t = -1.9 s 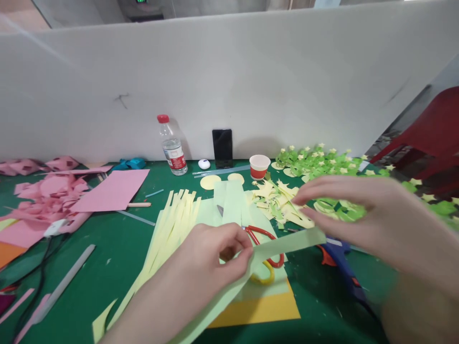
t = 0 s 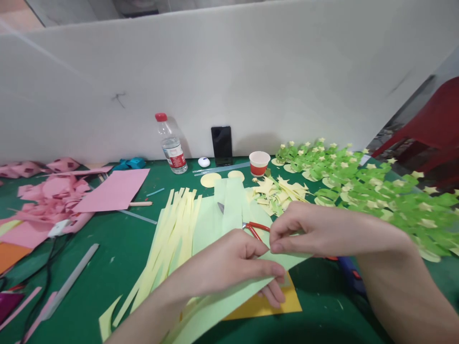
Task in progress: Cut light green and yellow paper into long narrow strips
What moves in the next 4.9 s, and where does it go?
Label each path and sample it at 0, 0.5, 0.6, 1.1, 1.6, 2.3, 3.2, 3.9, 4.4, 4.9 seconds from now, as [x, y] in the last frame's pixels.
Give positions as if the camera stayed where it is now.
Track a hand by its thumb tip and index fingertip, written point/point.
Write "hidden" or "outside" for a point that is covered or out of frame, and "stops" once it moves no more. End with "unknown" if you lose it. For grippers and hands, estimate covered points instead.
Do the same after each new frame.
folded light green paper strip: [247, 290] [285, 267] [284, 267] [269, 263] [258, 222] [251, 244] [249, 237] [275, 214] [216, 222] [245, 235]
left hand: [300, 276]/[287, 301] [299, 274]/[283, 311] [296, 275]/[292, 322] [267, 262]/[273, 305] [258, 234]/[261, 199] [259, 224]/[242, 243] [232, 211]/[215, 219] [93, 148]/[100, 158] [228, 193]/[250, 191] [246, 238]/[251, 257]
right hand: [272, 249]/[300, 259] [323, 225]/[353, 229] [330, 221]/[360, 229] [325, 198]/[300, 180] [260, 236]/[271, 269] [255, 261]/[272, 315] [261, 260]/[298, 312] [292, 240]/[315, 286] [252, 224]/[256, 234] [252, 235]/[259, 255]

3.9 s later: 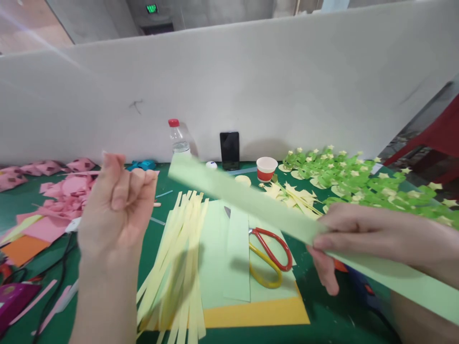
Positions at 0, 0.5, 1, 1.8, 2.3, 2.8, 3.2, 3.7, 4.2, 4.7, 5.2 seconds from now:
folded light green paper strip: [287, 220] [230, 224] [256, 239] [247, 244] [254, 251] [313, 212] [258, 246] [247, 239] [240, 235] [303, 213] [277, 230]
left hand: [121, 151]/[130, 161] [242, 197]/[263, 196] [257, 242]/[261, 262] [244, 248]/[243, 279] [246, 256]/[251, 284] [254, 264]/[257, 252] [258, 257]/[256, 250] [239, 250]/[235, 279] [235, 243]/[229, 279] [244, 265]/[240, 255] [245, 262]/[241, 268]
right hand: [306, 245]/[328, 294] [264, 228]/[267, 239] [264, 239]/[270, 259] [317, 200]/[318, 210] [267, 243]/[263, 256] [253, 252]/[257, 268] [257, 234]/[250, 245] [279, 215]/[279, 226] [328, 172]/[327, 182] [249, 250]/[245, 262] [257, 249]/[256, 266]

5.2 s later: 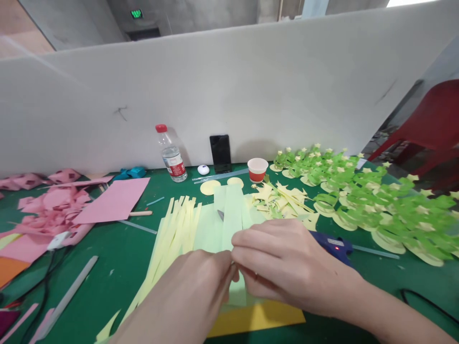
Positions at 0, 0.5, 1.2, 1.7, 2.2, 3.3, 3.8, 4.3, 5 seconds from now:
folded light green paper strip: [264, 233] [232, 258] [233, 249] [229, 246] [252, 254] [252, 235] [263, 222] [267, 216] [272, 222]
left hand: [236, 268]/[232, 274] [226, 265]/[221, 299] [219, 263]/[223, 287] [214, 258]/[218, 292] [232, 270]/[253, 280] [238, 233]/[243, 242] [223, 220]/[228, 228] [205, 211]/[206, 219] [259, 238]/[261, 213]
right hand: [242, 256]/[244, 272] [238, 250]/[235, 250] [257, 227]/[253, 241] [293, 194]/[292, 208] [266, 254]/[268, 265] unknown

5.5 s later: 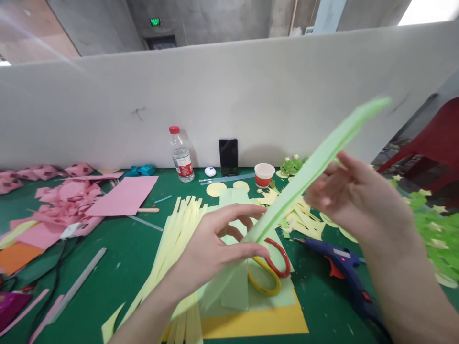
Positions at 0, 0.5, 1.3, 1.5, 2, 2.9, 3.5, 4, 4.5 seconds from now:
folded light green paper strip: [273, 216] [276, 216] [234, 203] [232, 207] [264, 224] [265, 237] [259, 241] [283, 213] [250, 213]
left hand: [273, 251]/[270, 215] [257, 231]/[272, 216] [247, 221]/[262, 217] [266, 236]/[266, 217] [261, 238]/[262, 219] [253, 240]/[266, 244] [253, 240]/[258, 257] [230, 230]/[230, 244] [228, 218]/[236, 225]
right hand: [321, 156]/[309, 184] [262, 226]/[252, 211] [258, 202]/[251, 210] [266, 225]/[261, 246] [290, 231]/[298, 279] [324, 214]/[319, 220] [316, 215]/[318, 229] unknown

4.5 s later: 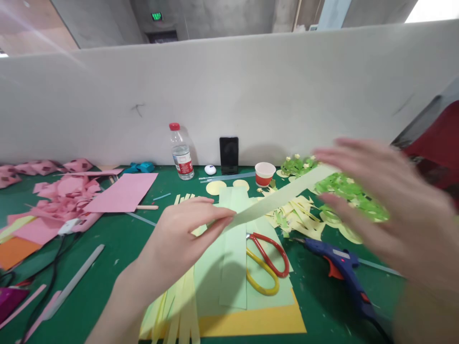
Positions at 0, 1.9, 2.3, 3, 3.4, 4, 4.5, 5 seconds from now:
folded light green paper strip: [251, 212] [281, 220] [306, 234] [296, 225] [270, 224] [273, 240] [261, 239] [247, 233]
left hand: [228, 216]/[236, 224] [223, 204]/[227, 211] [251, 229]/[252, 226] [239, 230]/[242, 240] [224, 225]/[222, 212] [241, 238]/[251, 252] [238, 236]/[242, 252] [192, 235]/[204, 249]
right hand: [306, 206]/[290, 175] [301, 219]/[303, 245] unknown

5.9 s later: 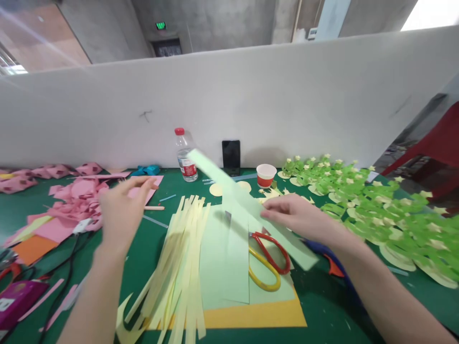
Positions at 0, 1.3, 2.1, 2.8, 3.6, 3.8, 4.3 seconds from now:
folded light green paper strip: [251, 206] [234, 239] [208, 178] [220, 192] [220, 201] [221, 205] [224, 208]
scissors with red and yellow handles: [255, 242] [275, 195] [284, 246] [283, 240] [282, 247] [282, 247] [284, 252]
left hand: [169, 187]/[176, 190] [245, 257]/[240, 267] [206, 180]/[203, 185] [217, 191]/[222, 189] [240, 205]/[239, 206] [243, 215]/[240, 214] [237, 219]/[236, 230]
right hand: [259, 215]/[272, 229] [280, 211]/[273, 201] [275, 268]/[251, 261] [274, 267]/[260, 288] [275, 265]/[254, 275] [278, 263]/[274, 316] [281, 264]/[283, 319]

